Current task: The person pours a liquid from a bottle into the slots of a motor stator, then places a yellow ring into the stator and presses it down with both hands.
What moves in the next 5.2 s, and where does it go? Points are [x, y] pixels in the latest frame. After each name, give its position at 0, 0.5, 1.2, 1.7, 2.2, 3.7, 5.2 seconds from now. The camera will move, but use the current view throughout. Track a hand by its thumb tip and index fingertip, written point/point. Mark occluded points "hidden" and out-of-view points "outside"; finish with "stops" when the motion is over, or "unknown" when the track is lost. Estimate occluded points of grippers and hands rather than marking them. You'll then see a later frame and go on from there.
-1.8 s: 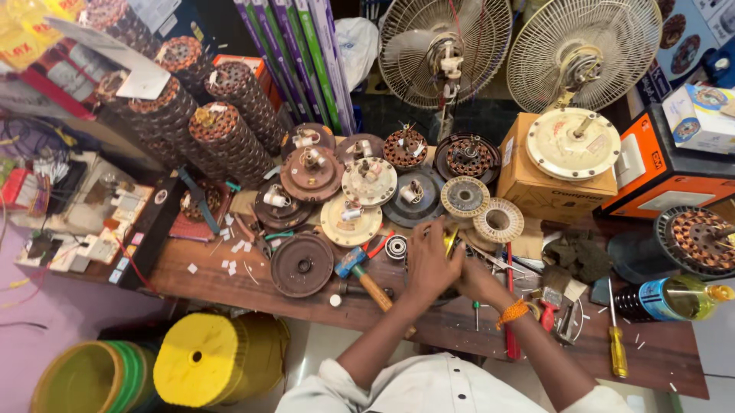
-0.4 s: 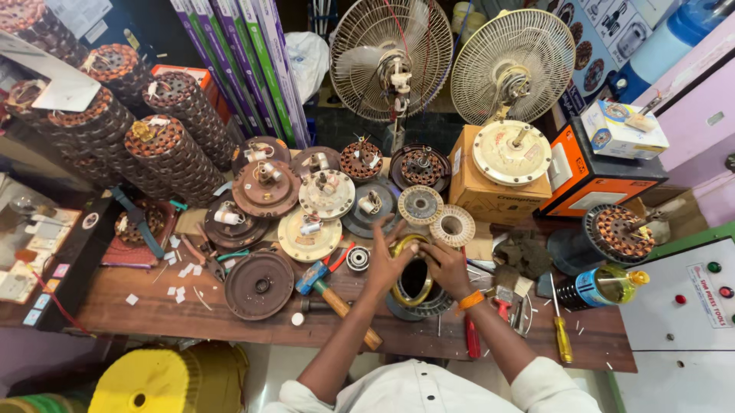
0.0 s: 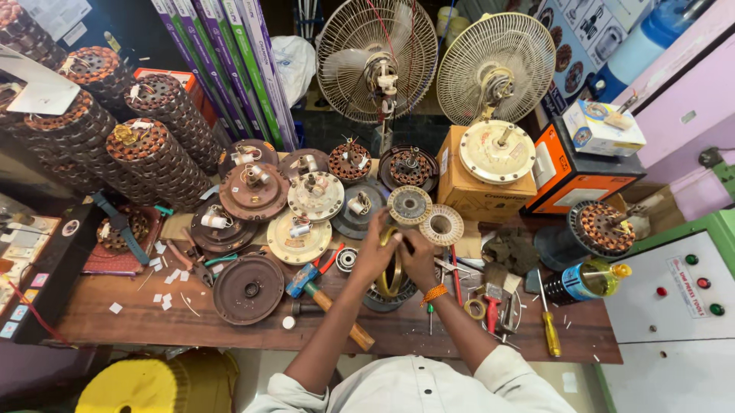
yellow ring: [392, 260] [397, 257] [405, 251] [402, 246] [400, 247] [402, 257] [416, 262]
left hand: [403, 236]/[390, 206] [409, 258]/[424, 229] [410, 251]/[405, 229] [407, 245]/[398, 223] [403, 248]/[394, 227] [408, 258]/[384, 224] [417, 268]/[410, 239]
right hand: [396, 237]/[396, 226] [401, 243]/[408, 236] [404, 276]/[403, 267] [402, 279]/[396, 269] [400, 281]/[396, 274] [405, 289]/[405, 281] [420, 301]/[416, 293]

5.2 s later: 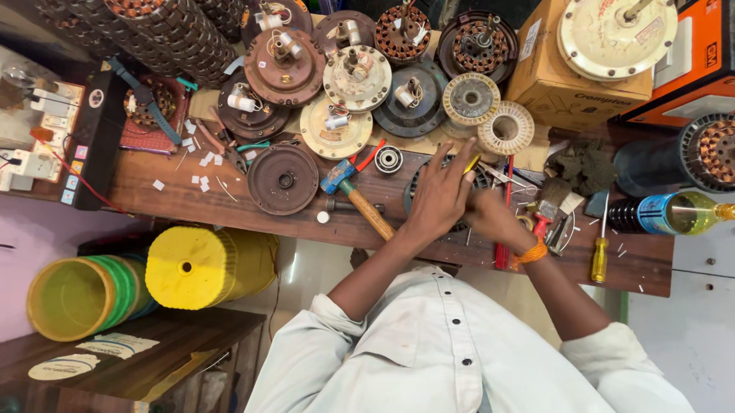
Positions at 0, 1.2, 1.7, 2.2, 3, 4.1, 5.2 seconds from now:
yellow ring: [470, 168] [462, 154] [459, 150] [462, 160] [461, 150] [448, 150] [450, 156]
left hand: [471, 174]/[468, 138] [475, 156]/[463, 122] [461, 156]/[454, 121] [461, 171]/[452, 137] [461, 157]/[458, 125] [453, 152]/[435, 112] [458, 162]/[438, 127]
right hand: [463, 206]/[459, 198] [441, 194]/[445, 181] [464, 176]/[460, 164] [459, 182]/[457, 173] [454, 181]/[453, 175] [446, 182]/[448, 168] [447, 181]/[444, 173]

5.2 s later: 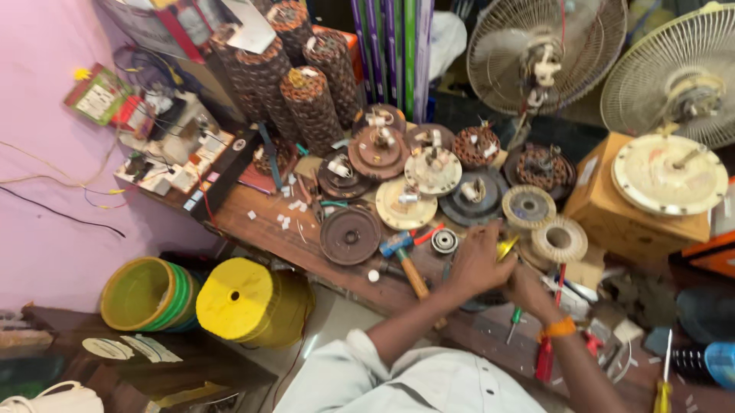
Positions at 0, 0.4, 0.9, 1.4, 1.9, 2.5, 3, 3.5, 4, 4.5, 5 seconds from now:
yellow ring: [505, 249] [511, 248] [517, 248] [512, 252] [515, 263] [517, 266] [527, 265] [533, 268] [525, 267] [530, 259] hidden
left hand: [513, 256]/[498, 223] [516, 252]/[513, 224] [521, 255]/[515, 219] [508, 253]/[504, 221] [508, 279]/[505, 246] [515, 281]/[514, 246] [531, 262]/[538, 242] [533, 268]/[540, 245] [522, 279]/[525, 253] [544, 267]/[545, 234] [545, 256]/[540, 246]
right hand: [498, 277]/[497, 268] [500, 275]/[501, 265] [508, 276]/[507, 264] [498, 283]/[494, 275] [512, 287]/[509, 277] [514, 297]/[511, 291] [510, 293]/[509, 279] [509, 302]/[506, 293] [526, 278]/[527, 266] [512, 270]/[521, 261] [496, 259]/[525, 240]

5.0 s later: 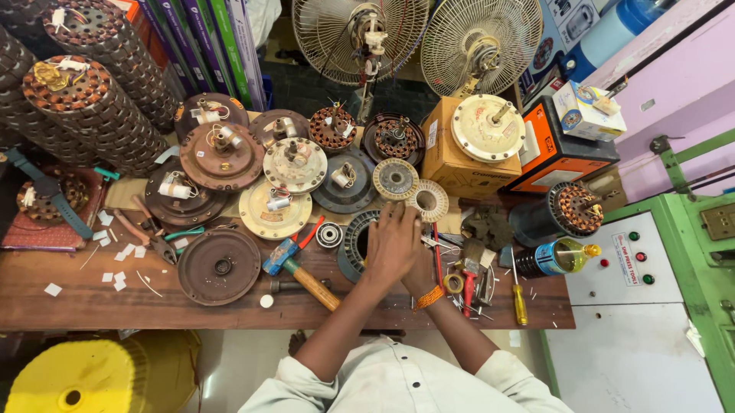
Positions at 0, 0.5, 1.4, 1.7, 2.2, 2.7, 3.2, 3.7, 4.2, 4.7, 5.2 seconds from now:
left hand: [421, 226]/[414, 217] [401, 222]/[400, 196] [396, 229]/[392, 203] [413, 234]/[409, 206] [421, 235]/[418, 205] [418, 237]/[417, 207] [420, 237]/[418, 207] [417, 243]/[418, 209] [416, 238]/[416, 209] [403, 233]/[403, 208] [394, 232]/[394, 210]
right hand: [381, 241]/[400, 215] [388, 236]/[389, 226] [378, 254]/[380, 247] [391, 241]/[397, 231] [395, 235]/[407, 217] [398, 235]/[395, 230] [384, 252]/[388, 227] [391, 267]/[405, 230] [387, 255]/[391, 226] [383, 267]/[389, 241] [394, 245]/[393, 233]

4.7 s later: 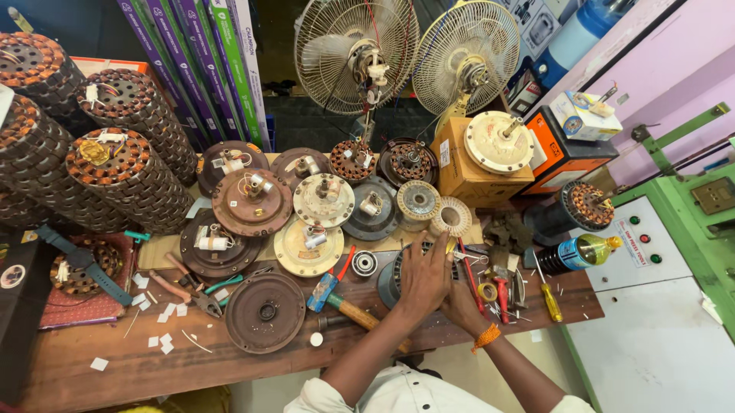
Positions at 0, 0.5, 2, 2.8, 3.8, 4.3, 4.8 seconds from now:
yellow ring: [448, 247] [444, 248] [446, 249] [444, 252] [433, 254] [429, 257] [451, 249]
left hand: [450, 255]/[444, 230] [442, 255]/[437, 233] [444, 259]/[441, 237] [443, 261]/[438, 239] [433, 262]/[429, 241] [428, 255]/[423, 234] [454, 262]/[450, 234]
right hand: [427, 289]/[429, 262] [438, 267]/[435, 255] [436, 268]/[433, 260] [435, 270]/[433, 260] [424, 272]/[422, 262] [427, 274]/[425, 264] [441, 260]/[438, 256]

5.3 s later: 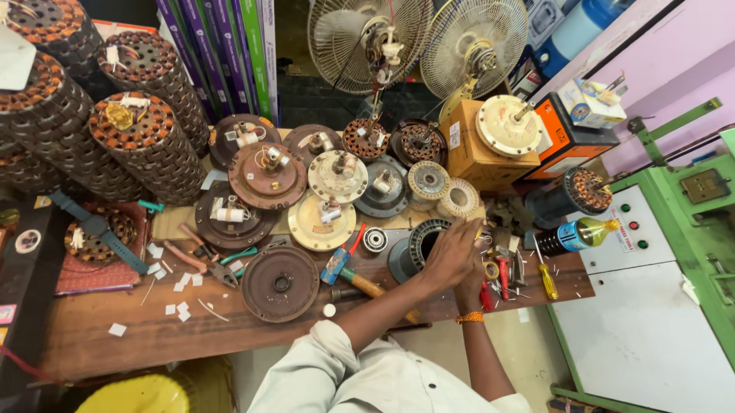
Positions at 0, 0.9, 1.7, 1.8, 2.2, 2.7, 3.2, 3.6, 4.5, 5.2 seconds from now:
yellow ring: [479, 236] hidden hidden hidden hidden hidden hidden [456, 228] [464, 229] [458, 230]
left hand: [476, 246]/[477, 215] [465, 228]/[460, 203] [461, 232]/[460, 207] [461, 233]/[459, 207] [460, 232]/[457, 207] [459, 233]/[457, 208] [458, 233]/[457, 208] [454, 231]/[451, 209] [464, 237]/[462, 211] [462, 234]/[456, 204]
right hand: [450, 240]/[456, 227] [438, 251]/[444, 226] [442, 250]/[447, 229] [437, 251]/[442, 229] [439, 259]/[436, 245] [439, 255]/[439, 240] [439, 255]/[440, 240] [436, 259]/[438, 246] [436, 256]/[440, 237] [426, 264]/[428, 259]

